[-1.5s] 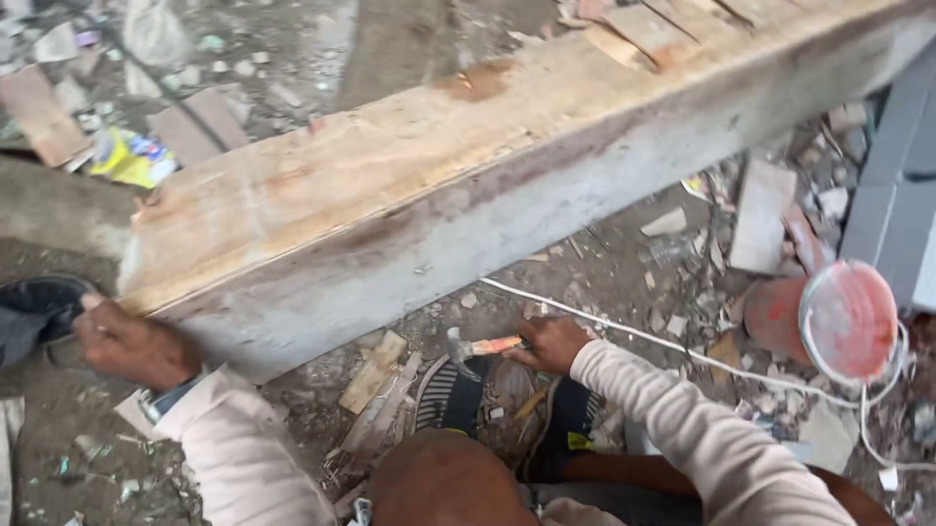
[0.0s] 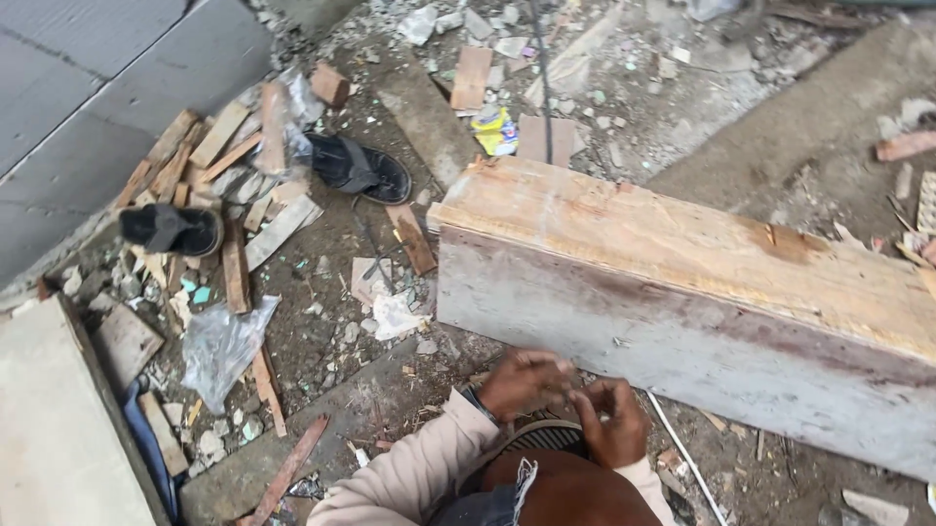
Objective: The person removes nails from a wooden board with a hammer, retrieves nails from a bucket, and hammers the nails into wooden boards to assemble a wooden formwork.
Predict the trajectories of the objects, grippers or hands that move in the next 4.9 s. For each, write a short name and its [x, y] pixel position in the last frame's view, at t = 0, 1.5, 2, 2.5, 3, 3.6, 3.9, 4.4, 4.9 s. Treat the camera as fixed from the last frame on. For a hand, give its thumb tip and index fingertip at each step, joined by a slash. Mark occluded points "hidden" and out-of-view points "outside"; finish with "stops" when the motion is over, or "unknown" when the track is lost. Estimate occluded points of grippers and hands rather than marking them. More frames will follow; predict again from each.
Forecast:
claw hammer with orange and black handle: hidden [498, 309] [516, 320] [496, 312] [516, 292] [509, 301] [505, 285] [513, 299] [501, 267]
L-shaped plywood formwork: [746, 321] [764, 309] [763, 310] [753, 307] [753, 313] [747, 296] [733, 300] [709, 291] [710, 293]
small metal nail: [570, 386] [476, 270] [467, 270] [474, 264] [465, 270] hidden hidden hidden hidden
left hand: [552, 361]/[560, 362] [457, 248]/[464, 251] [445, 254]/[458, 257] [455, 243]/[464, 248] [456, 251]/[466, 251] [437, 216]/[448, 213] [435, 211]/[445, 210] [427, 212]/[437, 205] [426, 213]/[437, 206]
right hand: [584, 399]/[599, 395] [551, 299]/[552, 292] [559, 320]/[567, 309] [546, 309]/[551, 295] [559, 298]/[563, 286] [545, 315]/[556, 295] [540, 283]/[550, 271] [553, 272]/[556, 264] [551, 260]/[548, 254]

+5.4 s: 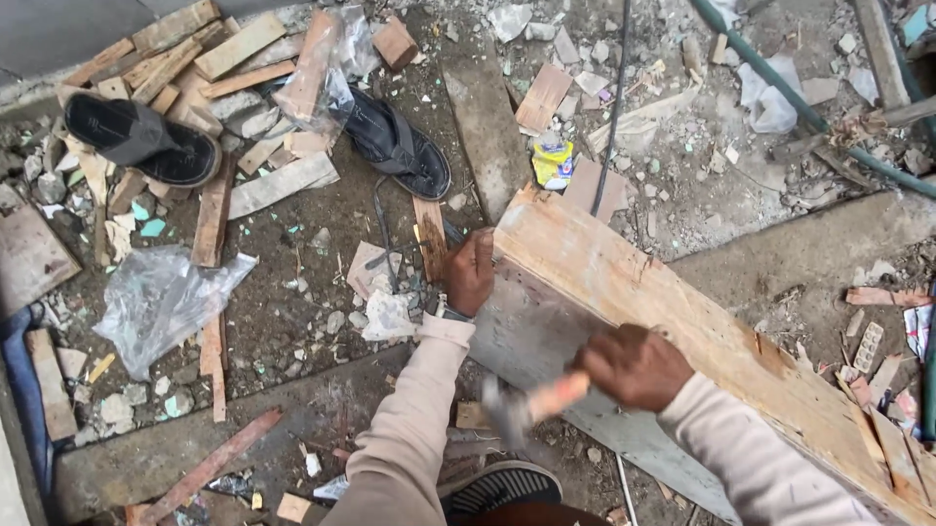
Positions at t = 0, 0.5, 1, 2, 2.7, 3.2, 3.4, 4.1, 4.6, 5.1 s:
claw hammer with orange and black handle: [550, 399] [537, 421] [551, 320] [530, 427] [524, 439] [555, 326] [627, 411] outside outside outside
L-shaped plywood formwork: [731, 402] [728, 404] [738, 399] [733, 403] [735, 409] [731, 414] [800, 420] [774, 471] [793, 474] [803, 502]
left hand: [487, 239]/[493, 232] [481, 241]/[489, 234] [485, 244]/[492, 233] [483, 242]/[495, 235] [484, 237]/[495, 226] [485, 242]/[497, 234] [491, 246]/[492, 232] [482, 241]/[474, 244] [656, 360]/[654, 334] [739, 441]/[717, 402]
right hand: [599, 349]/[599, 341] [584, 400]/[595, 376] [580, 353]/[593, 327] [586, 390]/[595, 373] [569, 443]/[595, 405] [578, 368]/[605, 354] [653, 445]/[674, 422] outside outside outside

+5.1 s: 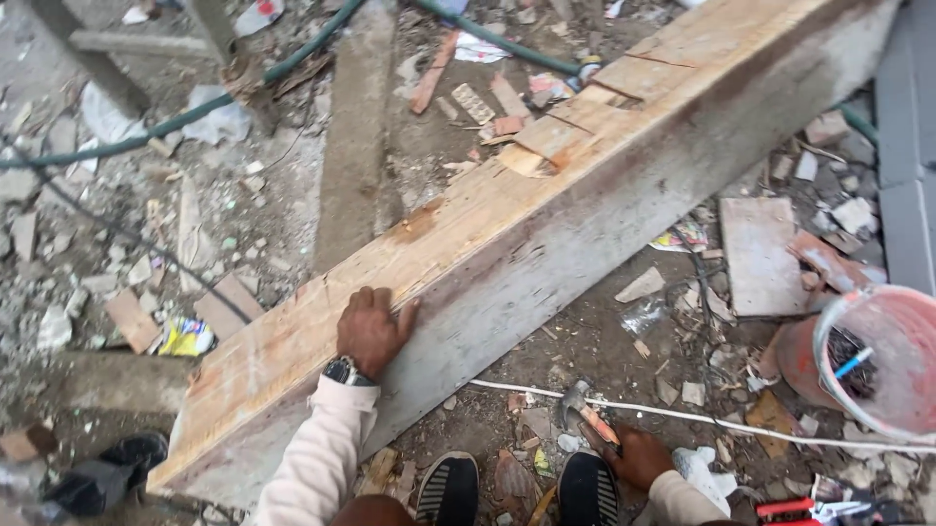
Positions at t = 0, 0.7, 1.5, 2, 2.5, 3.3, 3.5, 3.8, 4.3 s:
L-shaped plywood formwork: [505, 256] [562, 231] [549, 222] [614, 280] [587, 264] [488, 310] [488, 312] [487, 298] [461, 262]
left hand: [416, 302]/[387, 299] [403, 295]/[362, 298] [269, 307]/[253, 328] [295, 284]/[283, 289] [306, 272]/[296, 255] [361, 321]/[358, 291] [355, 306]/[344, 276] [405, 334]/[398, 297] [412, 347]/[441, 312]
right hand: [603, 450]/[617, 434] [673, 241]/[642, 233] [604, 235]/[586, 249] [631, 232]/[616, 251] [577, 193]/[572, 217] [579, 387]/[577, 382] [587, 371]/[581, 370] [579, 350]/[579, 353] [530, 342]/[523, 335]

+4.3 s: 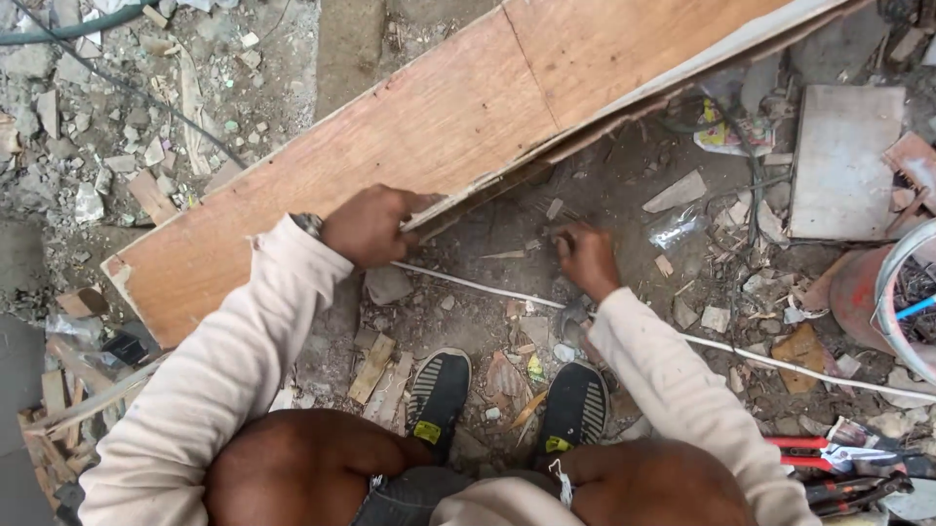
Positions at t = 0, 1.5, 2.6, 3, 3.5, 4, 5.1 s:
claw hammer with orange and black handle: [582, 333] hidden [517, 213] [506, 208] [506, 211] [530, 193] [497, 215]
L-shaped plywood formwork: [490, 139] [513, 199] [513, 199] [513, 199] [513, 199] [512, 183] [497, 193]
small metal nail: hidden [578, 306] [473, 178] [474, 182] hidden hidden hidden
left hand: [412, 239]/[447, 200] [562, 293]/[567, 292] [470, 184]/[469, 179] [471, 185]/[471, 178] [424, 150]/[389, 119] [438, 148]/[407, 159] [425, 128]/[404, 165]
right hand: [562, 238]/[555, 229] [582, 318]/[594, 317] [525, 253]/[535, 240] [521, 249]/[532, 240] [520, 248]/[531, 244] [533, 247]/[544, 236] [515, 251]/[532, 244]

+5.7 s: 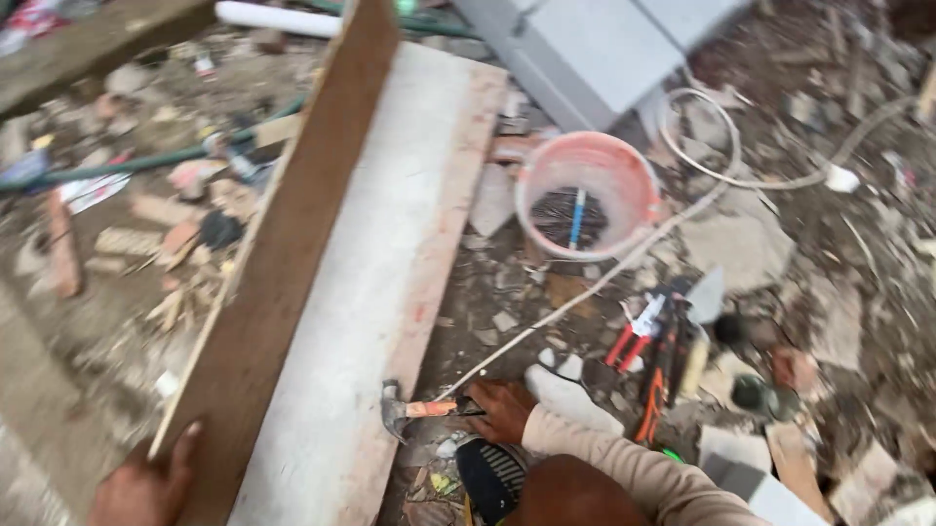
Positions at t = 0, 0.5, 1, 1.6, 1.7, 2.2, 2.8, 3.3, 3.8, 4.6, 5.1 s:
claw hammer with orange and black handle: [430, 409] [447, 414] [447, 414] [447, 414] [447, 414] [447, 414] [447, 414] [466, 394] [335, 439] [263, 499] outside
L-shaped plywood formwork: [336, 292] [334, 289] [305, 373] [308, 405] stops
small metal nail: hidden hidden hidden [576, 216] [550, 249] [420, 393] [401, 375] outside outside outside outside
left hand: [196, 432]/[161, 444] [199, 428]/[165, 436] [190, 423]/[148, 423] [346, 417]/[357, 409] [391, 391]/[414, 378] [401, 376]/[419, 371] [396, 384]/[401, 368] outside outside outside outside
right hand: [466, 416]/[466, 393] [585, 203]/[580, 201] [567, 208]/[567, 205] [576, 198]/[573, 202] [556, 236]/[553, 242] [432, 402]/[411, 392] [405, 371]/[397, 355] [488, 421]/[489, 401] [371, 452]/[355, 436] [292, 507]/[299, 498] outside

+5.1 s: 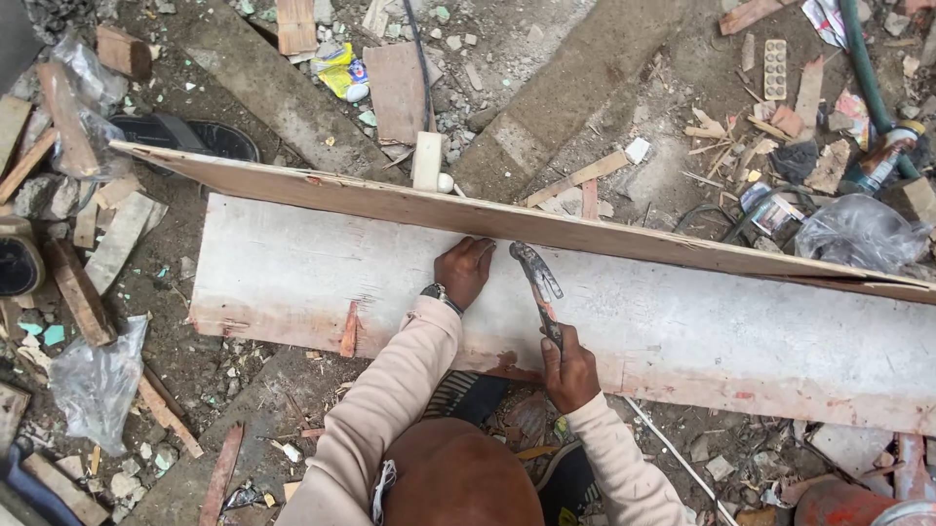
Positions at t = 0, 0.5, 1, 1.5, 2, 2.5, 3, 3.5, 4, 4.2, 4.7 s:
claw hammer with orange and black handle: [544, 302] [520, 289] [521, 289] [535, 303] [578, 306] [505, 271] [521, 281] [484, 267] [407, 234] [388, 238] [376, 236]
small metal nail: hidden hidden hidden hidden hidden hidden [433, 265] [383, 243] [349, 217] stops
left hand: [489, 248]/[490, 242] [484, 248]/[487, 240] [485, 250]/[487, 244] [468, 251]/[469, 237] [441, 260]/[441, 253] [440, 263]/[446, 253] [431, 271]/[440, 260] [385, 244]/[388, 238] [350, 215]/[350, 209] stops
right hand: [549, 339]/[551, 329] [526, 323]/[533, 318] [528, 323]/[535, 317] [539, 343]/[541, 329] [535, 332]/[533, 329] [513, 314]/[523, 312] [532, 319]/[538, 314] [505, 304]/[511, 304] [432, 272]/[439, 264] [413, 274]/[416, 261] [401, 272]/[410, 261]

